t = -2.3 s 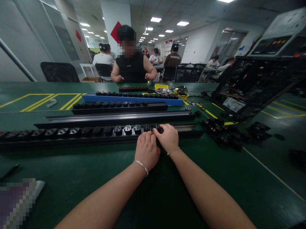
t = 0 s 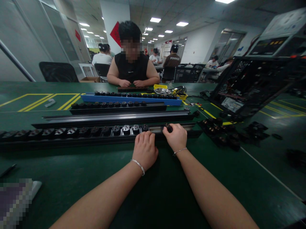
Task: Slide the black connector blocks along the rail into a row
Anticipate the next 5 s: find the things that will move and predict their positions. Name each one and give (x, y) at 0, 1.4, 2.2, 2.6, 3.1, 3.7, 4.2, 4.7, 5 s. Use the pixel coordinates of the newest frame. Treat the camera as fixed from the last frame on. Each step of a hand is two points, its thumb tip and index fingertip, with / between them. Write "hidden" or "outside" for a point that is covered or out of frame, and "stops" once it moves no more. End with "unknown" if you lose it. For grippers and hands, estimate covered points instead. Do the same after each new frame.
black connector block: (169, 128) (174, 128) (178, 127) (181, 126) (185, 126) (190, 126) (193, 126) (195, 126) (197, 126)
right hand: (166, 127)/(167, 128) (171, 127)/(173, 127) (175, 127)/(177, 127) (178, 127)/(180, 126) (181, 126)/(183, 126) (187, 126)/(189, 125) (189, 127)/(191, 125) (190, 126)/(193, 124) (193, 126)/(195, 124)

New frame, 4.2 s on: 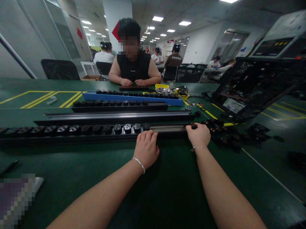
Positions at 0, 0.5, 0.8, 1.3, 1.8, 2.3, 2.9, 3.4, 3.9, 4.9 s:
black connector block: (194, 126) (196, 126) (198, 126) (199, 126) (200, 126) (206, 126) (206, 125) (207, 123) hidden hidden
right hand: (190, 127)/(193, 125) (192, 126)/(194, 125) (194, 126)/(197, 125) (195, 126)/(198, 124) (195, 126)/(199, 125) (200, 126)/(202, 125) (201, 126)/(204, 124) (202, 124)/(204, 123) (197, 125)/(201, 125) (149, 129)/(149, 123)

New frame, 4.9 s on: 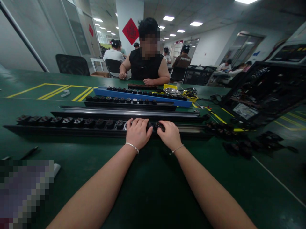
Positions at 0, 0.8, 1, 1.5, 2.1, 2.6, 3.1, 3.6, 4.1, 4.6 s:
black connector block: (160, 126) (161, 127) (164, 127) (165, 127) (170, 127) (171, 128) (173, 127) (175, 128) (176, 128) (178, 128)
right hand: (159, 128)/(158, 123) (158, 127)/(160, 126) (161, 127)/(163, 127) (162, 127)/(164, 126) (167, 127)/(169, 126) (168, 128)/(170, 126) (170, 127)/(172, 126) (171, 128)/(173, 126) (173, 128)/(175, 126) (175, 128)/(177, 127)

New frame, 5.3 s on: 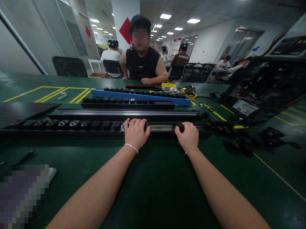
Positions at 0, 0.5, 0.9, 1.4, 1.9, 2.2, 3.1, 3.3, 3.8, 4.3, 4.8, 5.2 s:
black connector block: (181, 127) (182, 128) (183, 127) (186, 127) (190, 127) (192, 127) (197, 127) (198, 127) (200, 127) (202, 127) (204, 127) (207, 127)
right hand: (178, 127)/(180, 126) (178, 127)/(180, 126) (179, 127)/(182, 126) (182, 127)/(184, 126) (186, 127)/(188, 126) (188, 127)/(190, 126) (193, 127)/(195, 126) (195, 127)/(197, 125) (196, 127)/(198, 126) (197, 127)/(200, 126) (200, 127)/(201, 125) (202, 127)/(204, 125)

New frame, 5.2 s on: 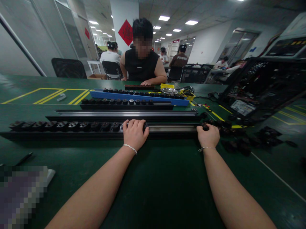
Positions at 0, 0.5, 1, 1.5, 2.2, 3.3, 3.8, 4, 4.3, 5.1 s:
black connector block: (206, 127) (209, 128) (209, 127) (213, 127) (215, 128) (216, 128) (221, 128) (222, 129) (223, 131) (215, 130)
right hand: (201, 127)/(203, 126) (204, 127)/(206, 125) (204, 128)/(206, 126) (208, 128)/(210, 126) (208, 127)/(211, 126) (209, 126)/(213, 126) (215, 127)/(220, 126) unknown

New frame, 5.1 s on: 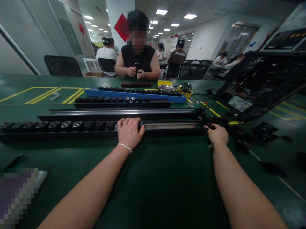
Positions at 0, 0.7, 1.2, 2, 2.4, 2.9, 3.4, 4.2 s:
black connector block: (141, 123) (141, 123) (143, 124) (144, 124) (146, 124) (147, 125) (149, 125) (152, 125)
left hand: (143, 126)/(142, 121) (140, 126)/(141, 119) (134, 124)/(136, 121) (134, 124)/(136, 121) (134, 124)/(136, 121) (139, 141)/(142, 130) (139, 139)/(142, 130) (139, 139)/(142, 131)
right hand: (205, 126)/(209, 126) (218, 120)/(218, 115) (141, 127)/(142, 118) (141, 126)/(143, 120) (143, 126)/(147, 120) (143, 126)/(147, 123) (145, 126)/(148, 123) (149, 125)/(151, 123)

